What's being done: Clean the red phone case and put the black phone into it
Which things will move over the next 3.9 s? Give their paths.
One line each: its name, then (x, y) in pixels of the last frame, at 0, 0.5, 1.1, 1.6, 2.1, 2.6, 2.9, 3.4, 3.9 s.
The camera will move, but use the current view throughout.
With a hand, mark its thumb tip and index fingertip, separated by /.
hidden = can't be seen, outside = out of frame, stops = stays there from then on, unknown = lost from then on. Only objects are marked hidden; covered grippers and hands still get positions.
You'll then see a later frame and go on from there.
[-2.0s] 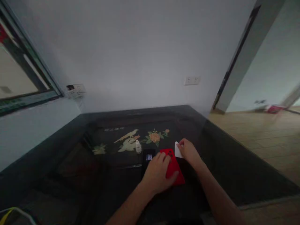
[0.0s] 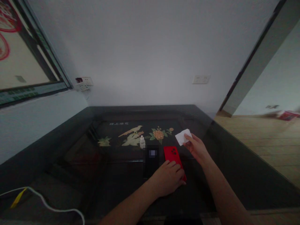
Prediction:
red phone case: (173, 160) (162, 145) (166, 146) (172, 150) (177, 160) (177, 162) (177, 162) (175, 163) (172, 163)
white cleaning wipe: (183, 137) (176, 139) (179, 138) (185, 138) (180, 139) (178, 140) (177, 141) stops
left hand: (186, 184)/(181, 177) (156, 143)/(157, 148) (163, 147)/(162, 150) (178, 163)/(176, 164) (183, 185)/(180, 178) (184, 188)/(178, 180) (185, 190)/(178, 182) stops
right hand: (184, 135)/(186, 135) (177, 139)/(181, 142) (180, 135)/(182, 137) (183, 134)/(184, 135) (179, 136)/(181, 137) (178, 136)/(179, 138) (177, 137)/(179, 139) (176, 138)/(178, 141) (175, 139)/(177, 142)

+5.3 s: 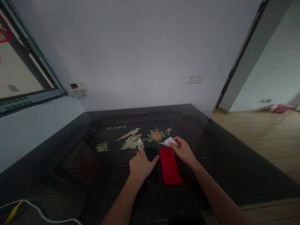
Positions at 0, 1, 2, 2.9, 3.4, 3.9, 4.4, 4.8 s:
red phone case: (170, 166) (170, 166) (170, 166) (170, 166) (170, 166) (170, 166) (170, 166) (175, 171)
black phone: (152, 165) (153, 160) (160, 157) (158, 153) (173, 164) (173, 168) (171, 167) (171, 168)
white cleaning wipe: (169, 142) (169, 143) (175, 156) (177, 141) (181, 142) (182, 145) (181, 148) (180, 149)
left hand: (157, 156)/(142, 149) (157, 159)/(148, 154) (157, 145)/(162, 147) (160, 147)/(161, 150) (178, 157)/(166, 151) (176, 161)/(165, 153) (176, 159)/(162, 153) (176, 161)/(161, 147)
right hand: (170, 143)/(170, 144) (170, 143)/(171, 144) (175, 153)/(175, 150) (177, 138)/(178, 140) (181, 139)/(182, 140) (182, 142)/(183, 142) (181, 144)/(182, 144) (181, 146)/(181, 145)

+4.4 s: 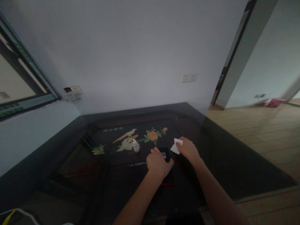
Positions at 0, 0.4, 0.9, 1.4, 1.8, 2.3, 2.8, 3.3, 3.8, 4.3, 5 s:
red phone case: (169, 183) (170, 169) (171, 169) (168, 167) (161, 160) (161, 162) (163, 157) (164, 156) (162, 153) (162, 152) (163, 157)
black phone: (166, 166) (166, 167) (166, 166) (164, 165) (157, 159) (161, 163) (162, 158) (164, 155) (162, 153) (162, 152) (163, 157)
left hand: (172, 157)/(159, 153) (172, 160)/(158, 147) (172, 161)/(157, 150) (172, 163)/(160, 152) (165, 155)/(156, 145) (156, 150)/(157, 152) (164, 157)/(165, 160) (167, 172)/(167, 161) (171, 173)/(167, 166) (172, 170)/(168, 160) (155, 147)/(157, 152)
right hand: (177, 143)/(178, 143) (177, 144)/(178, 144) (177, 143)/(178, 143) (173, 138)/(175, 137) (159, 144)/(156, 148) (161, 147)/(160, 152) (163, 145)/(162, 148) (164, 144)/(163, 147) (163, 144)/(161, 144) (164, 145)/(162, 143) (162, 148)/(160, 146)

